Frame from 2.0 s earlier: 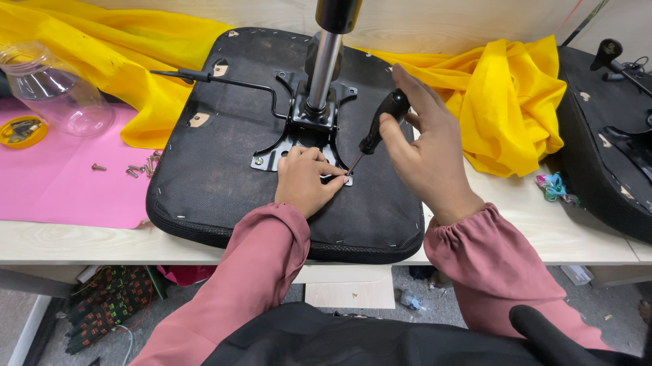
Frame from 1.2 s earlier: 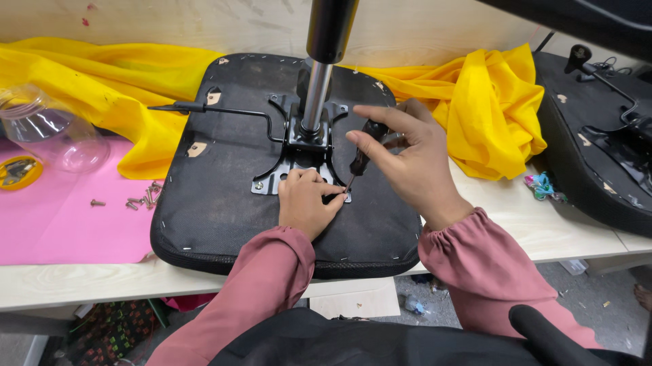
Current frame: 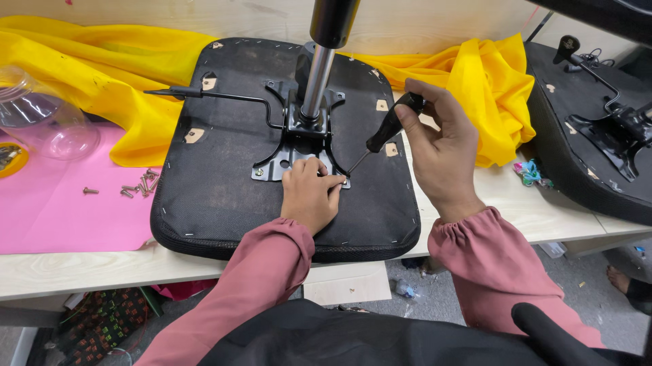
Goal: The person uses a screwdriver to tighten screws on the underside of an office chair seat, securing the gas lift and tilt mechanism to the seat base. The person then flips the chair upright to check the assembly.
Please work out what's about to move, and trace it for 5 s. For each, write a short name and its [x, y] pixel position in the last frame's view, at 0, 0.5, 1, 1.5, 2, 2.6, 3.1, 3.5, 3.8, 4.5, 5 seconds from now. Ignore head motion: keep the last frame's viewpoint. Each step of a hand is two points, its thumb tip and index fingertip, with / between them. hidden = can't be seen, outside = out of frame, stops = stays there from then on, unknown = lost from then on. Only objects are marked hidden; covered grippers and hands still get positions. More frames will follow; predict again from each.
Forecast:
black-handled screwdriver: [382, 136] [380, 138] [373, 141] [372, 144] [366, 141] [360, 140] [365, 142] [365, 139] [361, 144] [372, 145] [373, 142]
left hand: [339, 185]/[343, 180] [339, 189]/[343, 182] [334, 190]/[341, 188] [333, 193]/[340, 183] [329, 192]/[338, 179] [346, 190]/[343, 180] [382, 159]/[358, 137] [365, 148]/[372, 134] [376, 153]/[376, 145] [381, 160]/[372, 140] [370, 161]/[373, 151]
right hand: [399, 113]/[409, 88] [395, 117]/[404, 93] [386, 122]/[391, 98] [381, 126]/[387, 100] [381, 119]/[377, 92] [370, 119]/[360, 84] [377, 115]/[373, 91] [387, 117]/[383, 86] [372, 133]/[368, 97] [375, 127]/[373, 104] [379, 128]/[382, 81]

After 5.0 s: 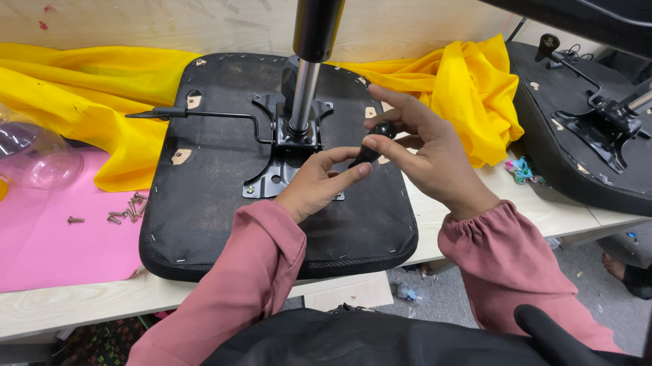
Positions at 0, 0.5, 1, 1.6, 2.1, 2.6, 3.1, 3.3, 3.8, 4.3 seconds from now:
black-handled screwdriver: [366, 155] [369, 160] [354, 159] [365, 153] [349, 156] [352, 157] [354, 153] stops
left hand: [364, 173]/[366, 161] [321, 188]/[333, 185] [326, 193]/[336, 195] [322, 193]/[334, 193] [323, 191]/[333, 192] [333, 195]/[331, 196] [341, 194]/[335, 188] stops
right hand: [370, 142]/[370, 94] [369, 139]/[369, 124] [350, 170]/[345, 141] [373, 143]/[371, 116] [348, 154]/[342, 112] [347, 148]/[345, 107] [360, 134]/[352, 99] [379, 126]/[361, 94] [368, 126]/[367, 82] [369, 131]/[364, 95]

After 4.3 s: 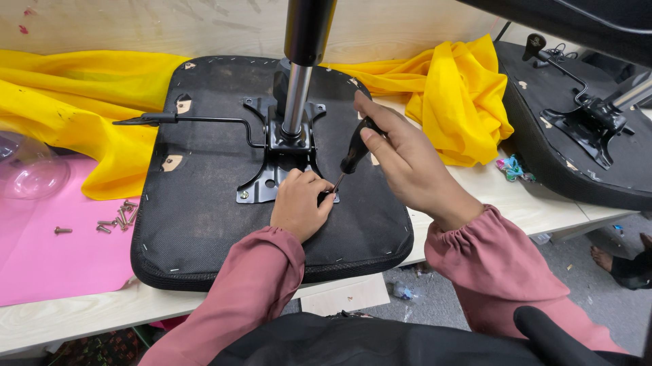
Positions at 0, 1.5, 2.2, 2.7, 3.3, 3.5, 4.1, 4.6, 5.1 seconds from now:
black-handled screwdriver: [354, 157] [353, 155] [356, 157] [353, 156] [350, 153] [354, 153] [355, 155] [371, 144] [370, 162]
right hand: [364, 135]/[358, 98] [361, 133]/[361, 107] [367, 130]/[366, 108] [360, 128]/[356, 107] [366, 126]/[359, 102] [369, 125]/[366, 99] [363, 136]/[364, 96] [393, 116]/[400, 85] [422, 153]/[417, 155]

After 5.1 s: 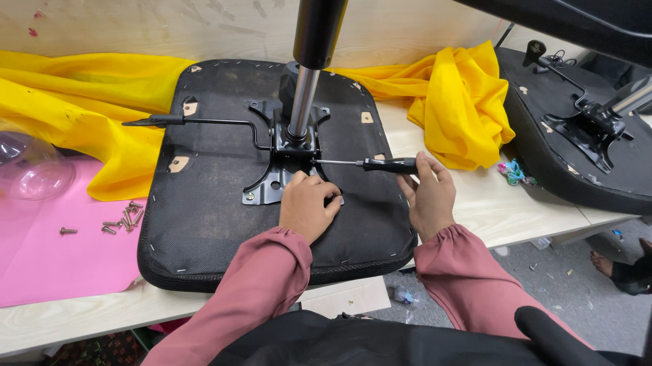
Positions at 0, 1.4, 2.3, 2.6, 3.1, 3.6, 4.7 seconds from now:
black-handled screwdriver: [374, 165] [362, 179] [368, 175] [371, 161] [376, 166] [375, 167] [405, 185]
left hand: [340, 198]/[337, 197] [338, 202]/[335, 203] [327, 196]/[332, 191] [329, 198]/[335, 193] [332, 202]/[335, 198] [334, 208]/[332, 201] [345, 199]/[330, 188]
right hand: [426, 156]/[420, 158] [408, 176]/[401, 180] [404, 170]/[417, 161] [393, 155]/[412, 129] [389, 155]/[408, 124] [384, 157]/[403, 122] [370, 202]/[349, 189]

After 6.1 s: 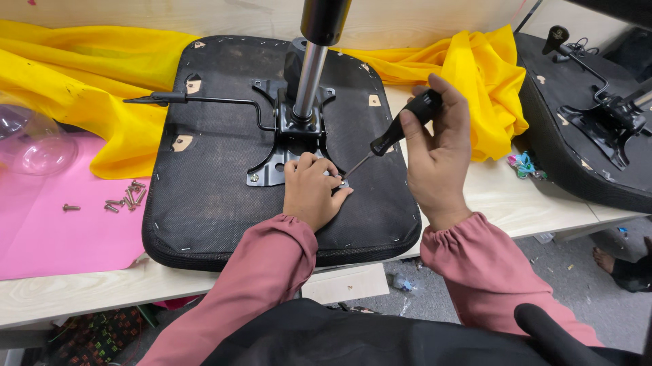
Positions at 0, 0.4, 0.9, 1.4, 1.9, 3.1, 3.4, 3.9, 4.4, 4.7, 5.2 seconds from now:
black-handled screwdriver: [389, 137] [381, 146] [370, 145] [367, 145] [363, 146] [364, 145] [359, 145] [357, 150] [357, 141] stops
left hand: [349, 192]/[341, 185] [349, 190]/[342, 183] [349, 189]/[342, 182] [347, 190]/[338, 185] [348, 189]/[338, 185] [338, 166]/[349, 140] [376, 142]/[358, 123] [377, 158]/[364, 133] [376, 142]/[364, 117] [373, 153]/[350, 145] [381, 155]/[357, 132]
right hand: [405, 119]/[432, 83] [391, 130]/[412, 99] [375, 130]/[387, 93] [372, 129]/[378, 93] [366, 125]/[364, 92] [383, 113]/[372, 80] [363, 124]/[357, 95] [366, 128]/[355, 102] [371, 118]/[360, 94] [361, 119]/[357, 99] [366, 119]/[361, 99]

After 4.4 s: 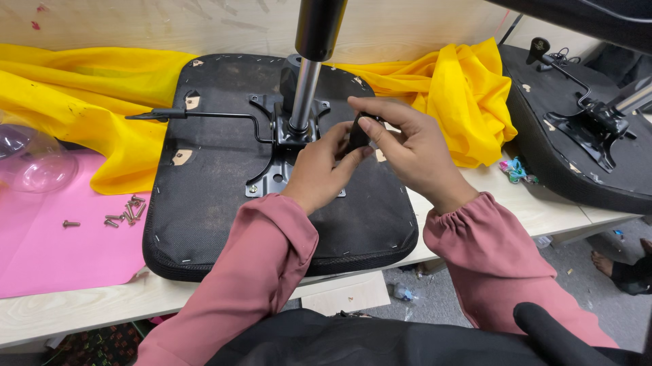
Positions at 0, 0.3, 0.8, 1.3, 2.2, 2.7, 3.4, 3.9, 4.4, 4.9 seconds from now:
black-handled screwdriver: [352, 148] [354, 150] [357, 150] [362, 146] [357, 155] [357, 155] [359, 152] [361, 149] [365, 149] [368, 152]
left hand: [371, 148]/[359, 126] [368, 160]/[346, 153] [376, 161]/[352, 140] [373, 155]/[360, 142] [370, 158]/[347, 143] [373, 161]/[364, 148] [360, 155]/[366, 147] [361, 152]/[369, 146] [323, 186]/[328, 178] [331, 193]/[336, 192]
right hand: [365, 126]/[354, 104] [355, 127]/[351, 108] [360, 127]/[355, 108] [368, 128]/[365, 95] [356, 134]/[355, 114] [364, 135]/[352, 114] [365, 125]/[355, 102] [370, 127]/[358, 93] [370, 126]/[372, 89] [387, 124]/[385, 93]

